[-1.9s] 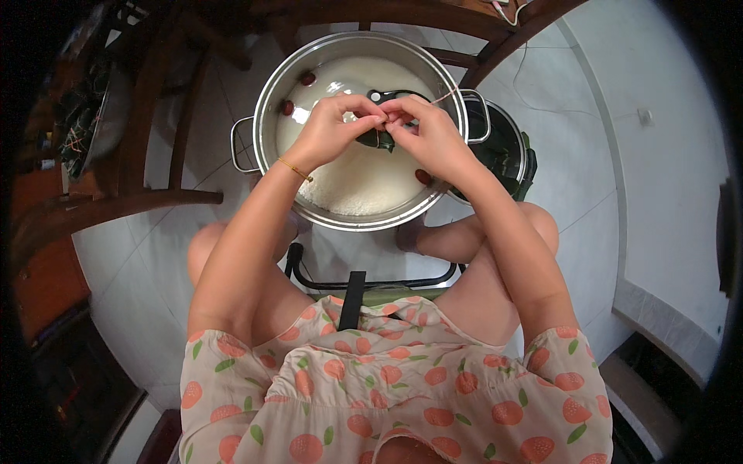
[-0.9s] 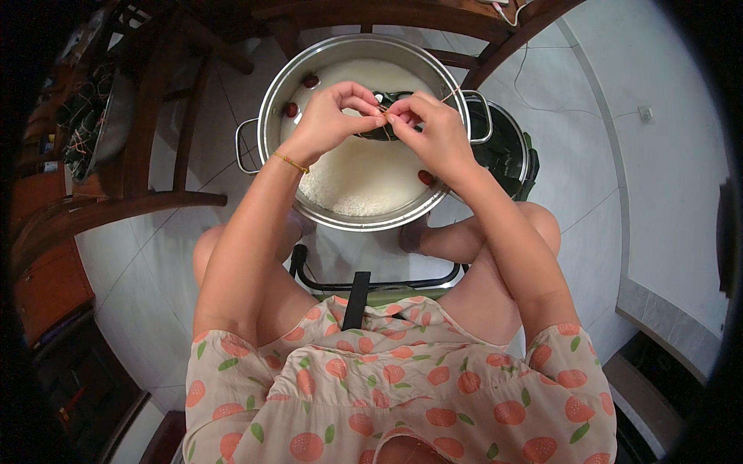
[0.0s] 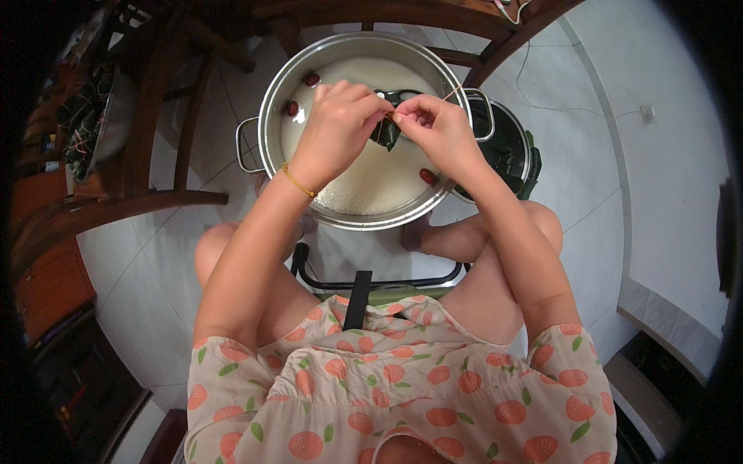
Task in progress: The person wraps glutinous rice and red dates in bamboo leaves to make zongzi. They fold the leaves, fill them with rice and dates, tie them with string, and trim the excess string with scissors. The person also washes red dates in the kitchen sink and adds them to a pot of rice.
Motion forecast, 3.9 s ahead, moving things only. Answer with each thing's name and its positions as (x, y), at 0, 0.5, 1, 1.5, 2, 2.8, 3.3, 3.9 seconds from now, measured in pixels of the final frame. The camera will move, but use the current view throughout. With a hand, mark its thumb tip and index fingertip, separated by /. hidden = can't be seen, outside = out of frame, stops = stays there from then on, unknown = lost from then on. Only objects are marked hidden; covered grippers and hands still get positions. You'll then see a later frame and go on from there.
leaf-wrapped zongzi tied with string: (383, 128) (383, 131) (385, 127) (383, 117) (375, 97) (314, 81) (322, 85) (327, 94)
black-handled scissors: (399, 99) (399, 99) (399, 99) (399, 99) (399, 99) (386, 120) (384, 123) (380, 121)
left hand: (381, 116)/(385, 111) (377, 120)/(380, 117) (390, 129)/(377, 119) (374, 101)/(371, 101) (353, 84)/(358, 87) (305, 66)/(307, 72) (317, 72)/(315, 78) (325, 80)/(322, 85)
right hand: (399, 120)/(400, 117) (398, 122)/(400, 117) (398, 122)/(398, 117) (401, 111)/(399, 110) (410, 93)/(411, 95) (391, 145)/(402, 140) (371, 132)/(384, 152) (367, 128)/(384, 152)

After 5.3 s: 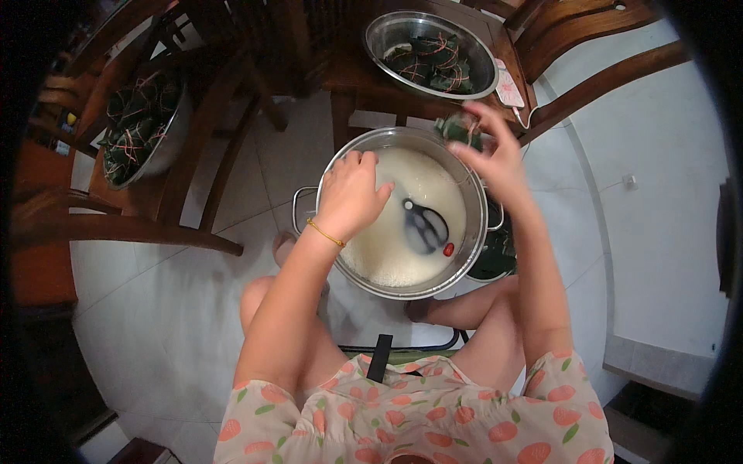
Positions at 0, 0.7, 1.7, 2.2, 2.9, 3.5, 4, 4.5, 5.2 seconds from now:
leaf-wrapped zongzi tied with string: (461, 131) (444, 48) stops
left hand: (386, 187)/(372, 162) (346, 156)/(330, 141) (352, 148)/(328, 131) (349, 148)/(325, 130) (349, 147)/(322, 130) (349, 150)/(324, 133) (346, 156)/(324, 142) (335, 144)/(327, 134) unknown
right hand: (455, 156)/(468, 113) (464, 50)/(480, 27) (413, 204)/(416, 185) (390, 189)/(401, 164) (395, 215)/(388, 202) (417, 197)/(411, 183) (424, 204)/(421, 183) (428, 223)/(431, 200) (429, 268)/(439, 230)

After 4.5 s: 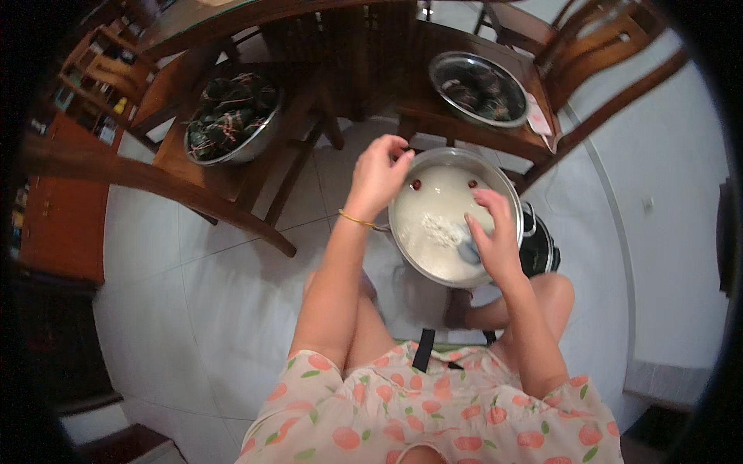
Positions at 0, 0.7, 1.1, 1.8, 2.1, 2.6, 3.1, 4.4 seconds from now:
leaf-wrapped zongzi tied with string: (485, 86) (485, 86) (485, 86) (485, 86) (473, 105) (449, 142) (410, 136) (228, 132)
wide stainless steel bowl: (479, 89) (479, 89) (479, 89) (477, 89) (490, 95) (444, 151) (398, 149) (330, 184)
right hand: (476, 225)/(479, 206) (476, 262)/(485, 230) (494, 217)/(496, 197) (483, 115)/(479, 115) (511, 112)/(505, 115) (484, 194)/(478, 192) (413, 160)/(396, 123) (252, 149)/(239, 126)

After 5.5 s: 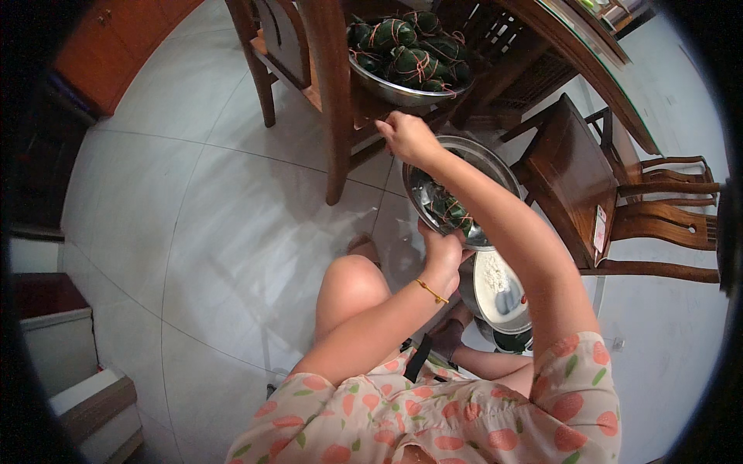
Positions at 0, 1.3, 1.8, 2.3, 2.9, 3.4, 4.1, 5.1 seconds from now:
wide stainless steel bowl: (461, 191) (515, 192) (599, 182) (592, 165) (597, 171) (597, 171) hidden hidden
left hand: (461, 234)/(436, 214) (468, 232)/(466, 213) (485, 212)/(479, 194) (446, 222)/(445, 210) (250, 381)/(244, 375) (304, 442)/(301, 442) unknown
right hand: (376, 125)/(389, 132) (531, 221)/(542, 215) (586, 223)/(580, 222) (582, 212)/(572, 214) (568, 341)/(561, 346) (561, 263)/(558, 269) (152, 134)/(174, 133) unknown

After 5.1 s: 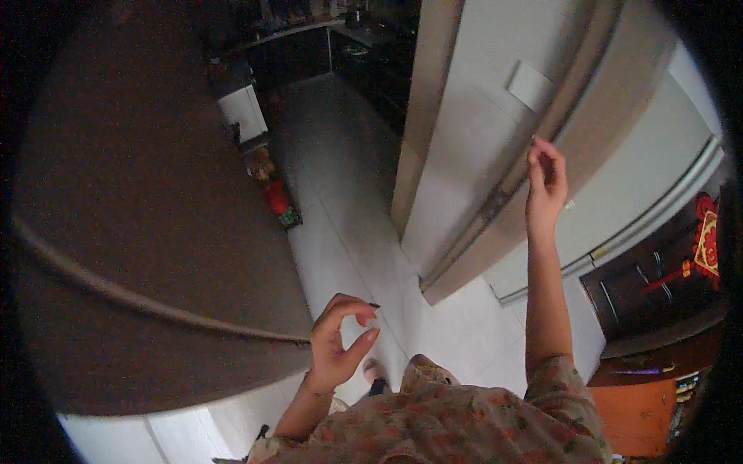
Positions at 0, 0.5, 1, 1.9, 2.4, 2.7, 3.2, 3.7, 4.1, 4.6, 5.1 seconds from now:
left hand: (376, 331)/(370, 311) (304, 209)/(301, 205) (337, 130)/(337, 128) (290, 140)/(287, 143) (282, 87)/(281, 89) (282, 99)/(278, 103) (296, 49)/(291, 49) (303, 44)/(299, 45) (309, 44)/(306, 45) (326, 45)/(322, 47) (323, 45)/(320, 47)
right hand: (530, 155)/(536, 143) (539, 79)/(548, 64) (505, 56)/(514, 56) outside (314, 8)/(312, 6) (319, 21)/(317, 19) (322, 29)/(321, 29) (321, 31)/(321, 31) (320, 30)/(320, 31) stops

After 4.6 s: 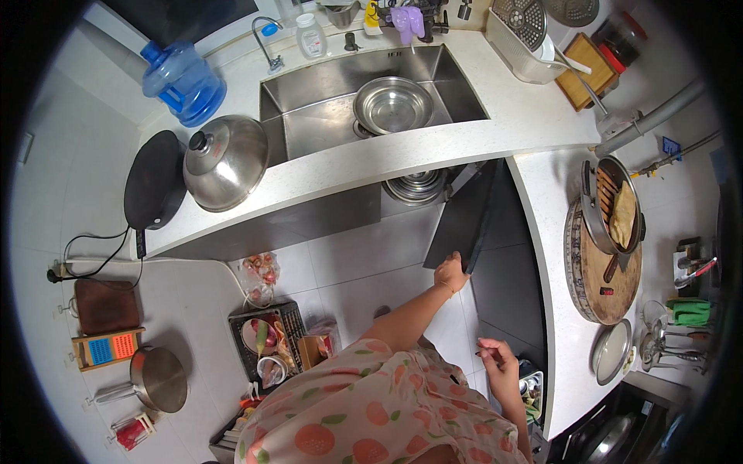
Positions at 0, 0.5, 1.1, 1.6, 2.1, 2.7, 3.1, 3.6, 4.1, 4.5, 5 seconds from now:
dark gray cabinet door: (463, 218) (461, 218) (462, 221) (483, 221) (494, 219) stops
left hand: (471, 273)/(457, 259) (464, 279)/(451, 263) (464, 284)/(458, 266) (426, 293)/(420, 286) (355, 307)/(348, 302) (390, 241)/(387, 238) (412, 193)/(411, 183) (421, 185)/(417, 175) (420, 179)/(425, 172) (429, 178)/(432, 164) (430, 166)/(431, 161)
right hand: (483, 354)/(482, 343) (472, 351)/(470, 342) (463, 349)/(462, 338) (479, 287)/(493, 274) (494, 289)/(504, 279) (444, 242)/(447, 238) (433, 191)/(437, 190) (433, 174)/(439, 179) (432, 167)/(434, 172) (433, 169)/(436, 171) (423, 162)/(427, 160)

